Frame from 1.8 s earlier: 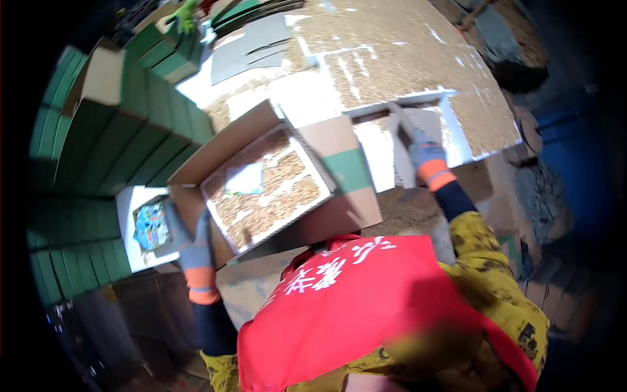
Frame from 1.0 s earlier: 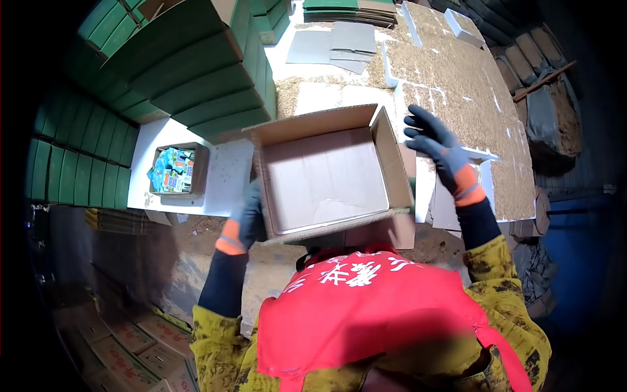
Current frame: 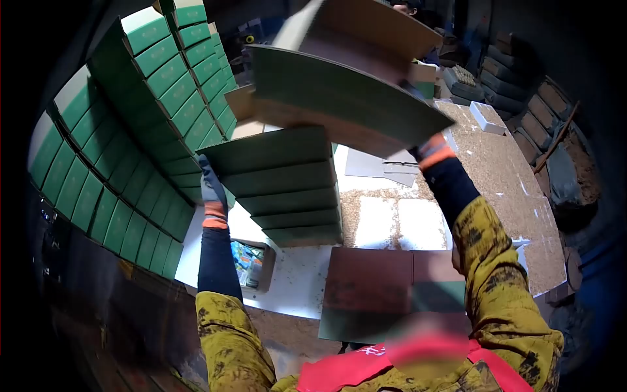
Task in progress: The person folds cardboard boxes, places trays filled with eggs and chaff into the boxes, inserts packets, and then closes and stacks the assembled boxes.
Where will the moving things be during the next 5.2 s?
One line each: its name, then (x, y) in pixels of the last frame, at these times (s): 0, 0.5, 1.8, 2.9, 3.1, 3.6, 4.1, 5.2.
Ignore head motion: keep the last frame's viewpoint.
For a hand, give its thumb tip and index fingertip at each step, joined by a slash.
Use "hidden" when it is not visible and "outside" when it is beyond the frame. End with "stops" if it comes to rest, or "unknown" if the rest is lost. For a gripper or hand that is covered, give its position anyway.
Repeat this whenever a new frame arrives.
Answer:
green and brown cardboard box: (343, 78) (255, 110) stops
green and brown cardboard box: (392, 292) (392, 292) (451, 293) (424, 306) (437, 269) (384, 309) (387, 298) (368, 313)
white foam tray of chaff: (477, 221) (477, 221) (477, 221) (477, 221) (477, 221) (477, 221) (478, 219) (433, 299)
left hand: (206, 167)/(204, 157) (219, 181)/(214, 170) (381, 264)/(376, 265) (384, 295)/(368, 282) (386, 300)/(371, 278) (330, 285)/(327, 267) (341, 280)/(342, 268) (356, 269)/(357, 257)
right hand: (396, 97)/(389, 96) (346, 129)/(342, 127) (469, 326)/(474, 315) (484, 263)/(475, 252) (493, 253)/(477, 254) (495, 274)/(486, 266) (467, 247)/(482, 233) (481, 281)/(472, 257)

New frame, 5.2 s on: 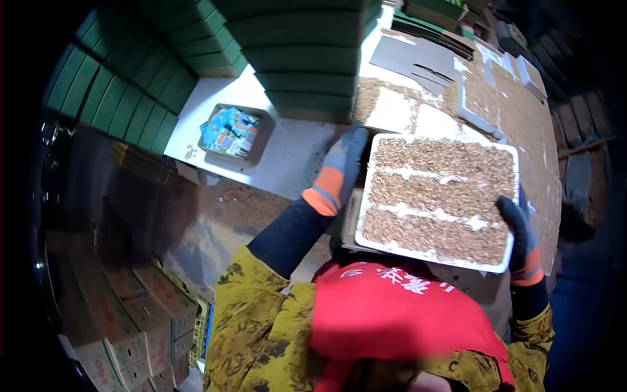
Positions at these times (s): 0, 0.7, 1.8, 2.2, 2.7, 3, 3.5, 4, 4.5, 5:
green and brown cardboard box: (358, 201) (401, 200) (401, 200) (401, 200) (399, 199) (392, 199) (471, 117) hidden outside outside
white foam tray of chaff: (438, 201) (396, 207) (385, 202) (385, 202) hidden hidden hidden hidden hidden hidden
gray cardboard sheet: hidden hidden (490, 223) (507, 171) (393, 200) (406, 199) hidden hidden hidden hidden
small blue and white packet: hidden hidden (228, 111) (426, 200) hidden hidden hidden hidden hidden hidden
left hand: (357, 136)/(361, 126) (225, 138)/(214, 134) (214, 117)/(213, 117) (396, 214)/(408, 206) (343, 210)/(342, 182) (366, 205)/(354, 191) (362, 54)/(355, 35) outside outside outside
right hand: (500, 199)/(493, 171) (434, 190)/(437, 179) (472, 232)/(486, 223) (521, 214)/(527, 199) (431, 238)/(421, 221) (450, 191)/(453, 170) (522, 159)/(515, 134) unknown

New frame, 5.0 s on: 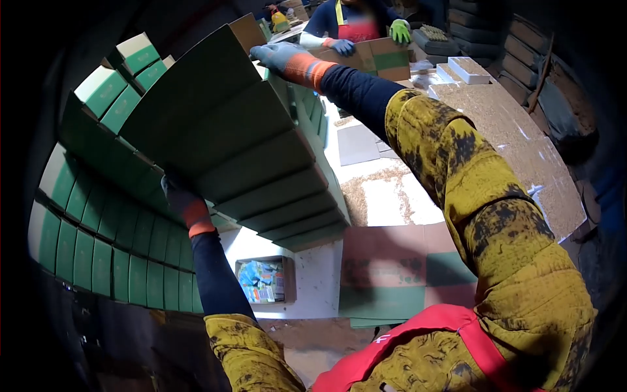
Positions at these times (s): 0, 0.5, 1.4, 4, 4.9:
green and brown cardboard box: (201, 98) (185, 113) stops
green and brown cardboard box: (409, 272) (409, 272) (409, 272) (440, 250) (391, 284)
left hand: (173, 177)/(171, 167) (266, 351)/(225, 318) (400, 295)/(394, 264) (364, 290)/(356, 273) (338, 274)/(336, 266)
right hand: (254, 59)/(255, 59) (587, 234)/(614, 139) (574, 238)/(586, 195) (516, 251)/(505, 234) (563, 227)/(566, 228)

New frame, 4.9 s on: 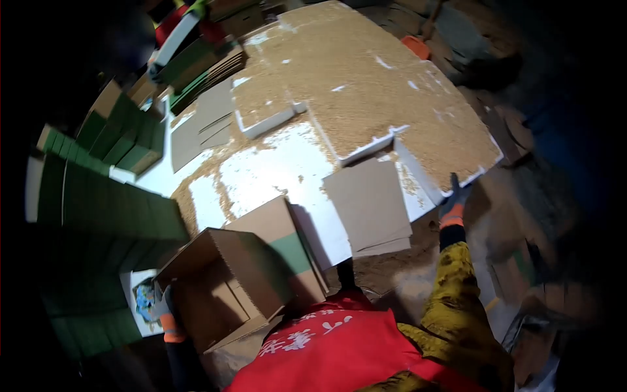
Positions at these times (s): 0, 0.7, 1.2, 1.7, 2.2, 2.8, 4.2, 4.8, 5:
green and brown cardboard box: (223, 289) (203, 296) (231, 287) (231, 287) (231, 287) (231, 287) (225, 285) (70, 178) hidden
white foam tray of chaff: (431, 165) (211, 280) (224, 291) (240, 288) (243, 280) (243, 280) hidden hidden hidden
gray cardboard sheet: (367, 204) hidden hidden hidden hidden (366, 202) (247, 274) hidden hidden
small blue and white packet: hidden hidden hidden hidden (140, 302) (114, 290) hidden hidden hidden
left hand: (169, 293)/(169, 284) (172, 287)/(172, 275) (152, 308)/(147, 301) (148, 312)/(144, 308) (150, 309)/(149, 308) (118, 305)/(114, 296) (216, 307)/(214, 296) (67, 301)/(59, 285) unknown
right hand: (455, 176)/(465, 174) (250, 300)/(245, 251) (229, 297)/(234, 261) (238, 289)/(231, 268) (237, 272)/(231, 252) (358, 220)/(377, 195) (257, 251)/(266, 220) (150, 179)/(151, 181) unknown

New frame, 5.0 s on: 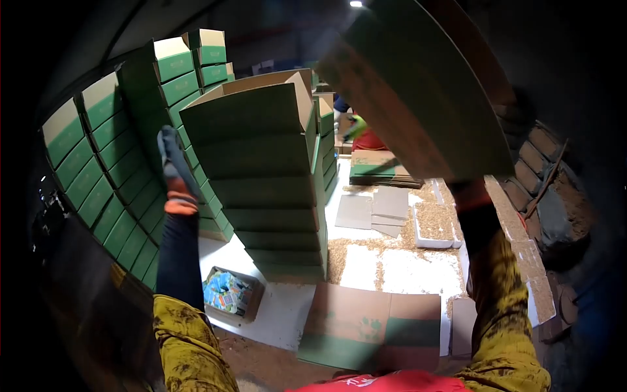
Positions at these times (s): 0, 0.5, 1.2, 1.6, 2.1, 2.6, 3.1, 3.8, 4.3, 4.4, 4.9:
green and brown cardboard box: (421, 88) (242, 80) (253, 78) (253, 78) (253, 78) (253, 78) (253, 78) hidden hidden hidden hidden
green and brown cardboard box: (370, 328) (370, 328) (377, 328) (404, 301) (416, 320) (414, 323) (412, 331) (384, 328) (397, 314) (400, 314) (391, 316)
left hand: (167, 142)/(173, 128) (185, 136)/(189, 127) (319, 323)/(304, 311) (337, 298)/(325, 282) (357, 317)/(356, 313) (401, 315)/(396, 314) (376, 316)/(344, 295) (330, 296)/(321, 286) (383, 286)/(374, 281) (387, 285)/(378, 281) (369, 285)/(364, 279)
right hand: (429, 123)/(405, 129) (308, 62)/(315, 80) (431, 322)/(453, 313) (465, 299)/(466, 287) (421, 344)/(418, 321) (437, 358)/(427, 336) (428, 337)/(429, 312) (415, 375)/(412, 362) (540, 319)/(541, 321) (548, 318)/(548, 317) (539, 328)/(540, 322)

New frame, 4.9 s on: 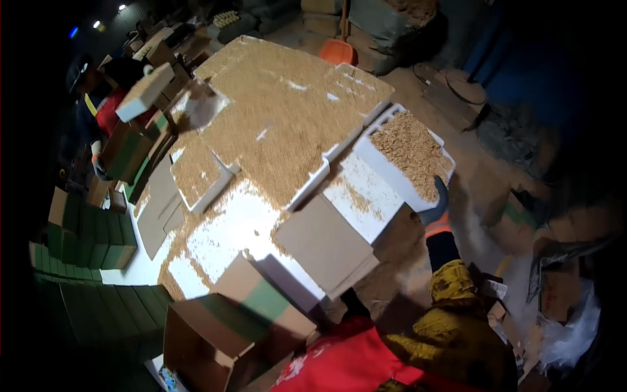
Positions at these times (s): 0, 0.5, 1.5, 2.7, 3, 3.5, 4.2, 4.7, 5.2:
green and brown cardboard box: (216, 343) (208, 353) (214, 360) (214, 360) (214, 360) (207, 363) (220, 352) (184, 346) hidden
white foam tray of chaff: (407, 157) (199, 340) (205, 368) outside outside (192, 390) hidden hidden hidden
gray cardboard sheet: (323, 243) (323, 243) hidden (320, 239) (322, 234) (138, 342) (216, 357) (187, 359) hidden
small blue and white packet: hidden hidden hidden (193, 379) (208, 384) (212, 368) hidden hidden hidden
left hand: (177, 333)/(175, 325) (182, 374)/(177, 363) outside/(171, 390) (193, 388)/(185, 379) outside/(173, 388) (193, 382)/(184, 371) (206, 375)/(200, 361) (172, 388)/(164, 368) unknown
right hand: (436, 180)/(434, 166) (284, 340)/(264, 318) (228, 347)/(217, 322) (322, 265)/(319, 238) (331, 253)/(322, 239) (196, 369)/(180, 370) (215, 324)/(202, 292) (200, 322)/(191, 299) unknown

